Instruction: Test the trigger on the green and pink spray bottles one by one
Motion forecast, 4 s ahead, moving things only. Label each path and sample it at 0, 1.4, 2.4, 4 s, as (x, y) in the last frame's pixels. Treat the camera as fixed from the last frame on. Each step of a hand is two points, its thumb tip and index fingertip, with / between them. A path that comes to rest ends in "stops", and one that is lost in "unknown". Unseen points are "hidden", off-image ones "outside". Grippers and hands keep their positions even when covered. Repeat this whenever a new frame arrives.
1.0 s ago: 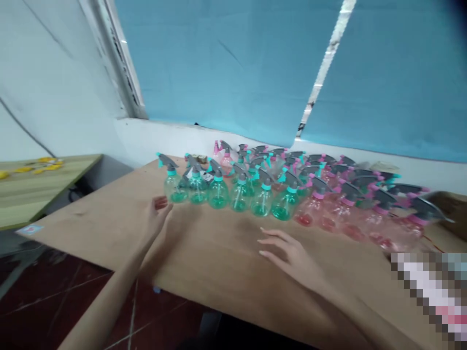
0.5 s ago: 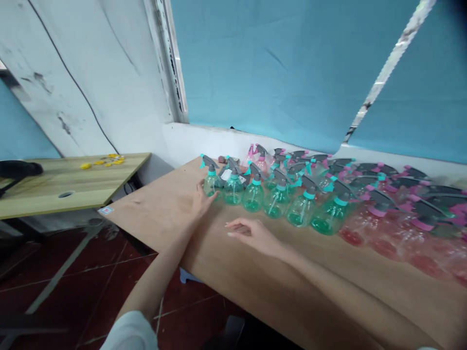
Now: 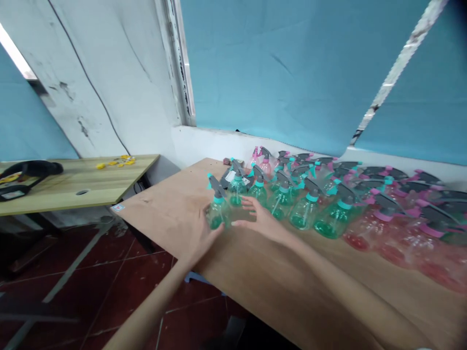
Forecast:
green spray bottle: hidden (354, 246) (333, 239) (337, 242)
right hand: (236, 225)/(242, 199) (336, 248)/(358, 217) (346, 255)/(338, 247) (339, 256)/(329, 244)

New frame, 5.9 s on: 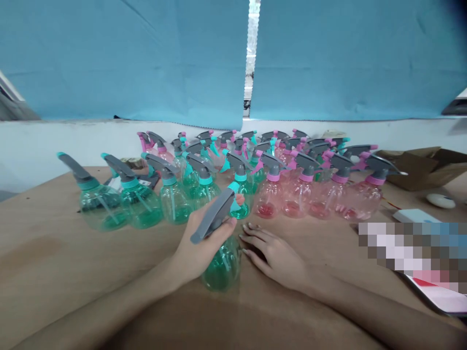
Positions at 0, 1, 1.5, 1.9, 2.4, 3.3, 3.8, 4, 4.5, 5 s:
left hand: (235, 217)/(238, 207) (230, 219)/(232, 220) (231, 218)/(235, 207) (230, 222)/(233, 212) (231, 222)/(234, 204) (230, 220)/(237, 211) (229, 219)/(232, 214) (230, 219)/(230, 222) (230, 219)/(234, 209) (232, 217)/(234, 204)

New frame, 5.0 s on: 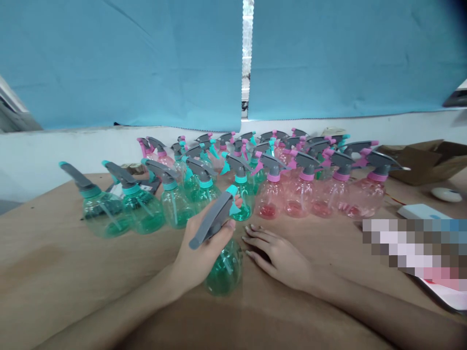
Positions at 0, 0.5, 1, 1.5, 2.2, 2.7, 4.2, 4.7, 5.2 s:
green spray bottle: (221, 252) (219, 255) (221, 252) (221, 253) (221, 253) (219, 258) (43, 233) (47, 231) (35, 233)
green spray bottle: (103, 205) (103, 205) (103, 205) (103, 205) (103, 205) (103, 205) (103, 205) (103, 218) hidden
left hand: (233, 220)/(235, 206) (230, 222)/(233, 223) (230, 223)/(237, 203) (229, 225)/(236, 207) (230, 225)/(234, 217) (229, 238)/(230, 221) (44, 209)/(35, 188) (46, 208)/(42, 189) (24, 218)/(36, 204)
right hand: (251, 254)/(241, 241) (252, 254)/(241, 242) (251, 254)/(241, 241) (251, 254)/(242, 241) (252, 255)/(242, 242) (248, 258)/(238, 244) (58, 233)/(91, 201) (71, 228)/(96, 203) unknown

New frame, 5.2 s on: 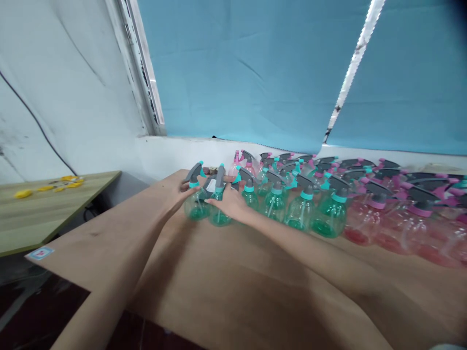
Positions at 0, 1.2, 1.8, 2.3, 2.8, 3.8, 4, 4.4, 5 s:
green spray bottle: (195, 196) (201, 188) stops
green spray bottle: hidden (308, 251) (345, 245) (345, 247) (340, 245) (346, 242) (345, 242) (342, 241) (339, 238)
left hand: (201, 185)/(198, 179) (331, 227)/(336, 210) (368, 223)/(372, 207) (363, 225)/(371, 225) (358, 221)/(358, 206) (366, 221)/(372, 206) (366, 222)/(373, 206) unknown

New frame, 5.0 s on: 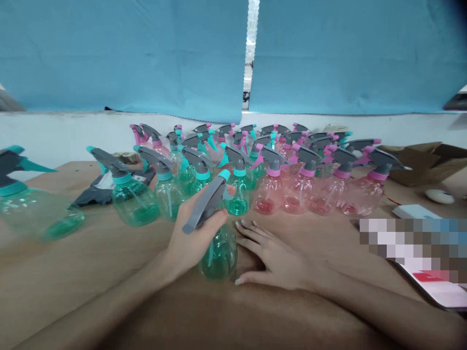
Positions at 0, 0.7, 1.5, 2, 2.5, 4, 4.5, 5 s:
left hand: (225, 210)/(233, 196) (229, 212)/(238, 193) (228, 213)/(239, 195) (221, 217)/(232, 211) (226, 214)/(234, 200) (220, 215)/(230, 209) (218, 211)/(228, 195) (223, 210)/(231, 190)

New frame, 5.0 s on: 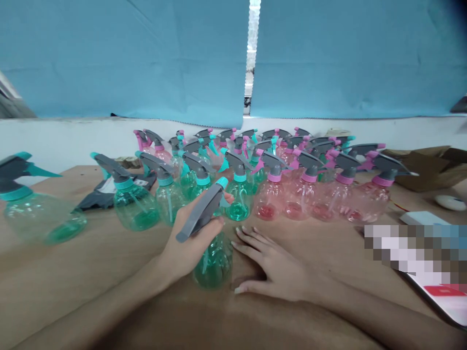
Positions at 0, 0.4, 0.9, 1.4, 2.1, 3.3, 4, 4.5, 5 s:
green spray bottle: (210, 246) (210, 246) (210, 245) (208, 247) (208, 247) hidden (69, 230) (79, 218) (49, 226)
green spray bottle: (133, 199) (133, 199) (133, 199) (133, 199) (133, 199) (133, 199) (133, 199) (133, 209) (131, 214)
left hand: (222, 217)/(230, 197) (221, 218)/(229, 197) (222, 218)/(229, 196) (219, 218)/(226, 212) (224, 217)/(232, 198) unknown
right hand: (242, 301)/(233, 242) (241, 298)/(233, 242) (242, 300)/(233, 242) (242, 300)/(233, 243) (242, 300)/(233, 243) outside/(106, 260) (112, 221)/(140, 188) (106, 219)/(137, 186) (99, 229)/(138, 191)

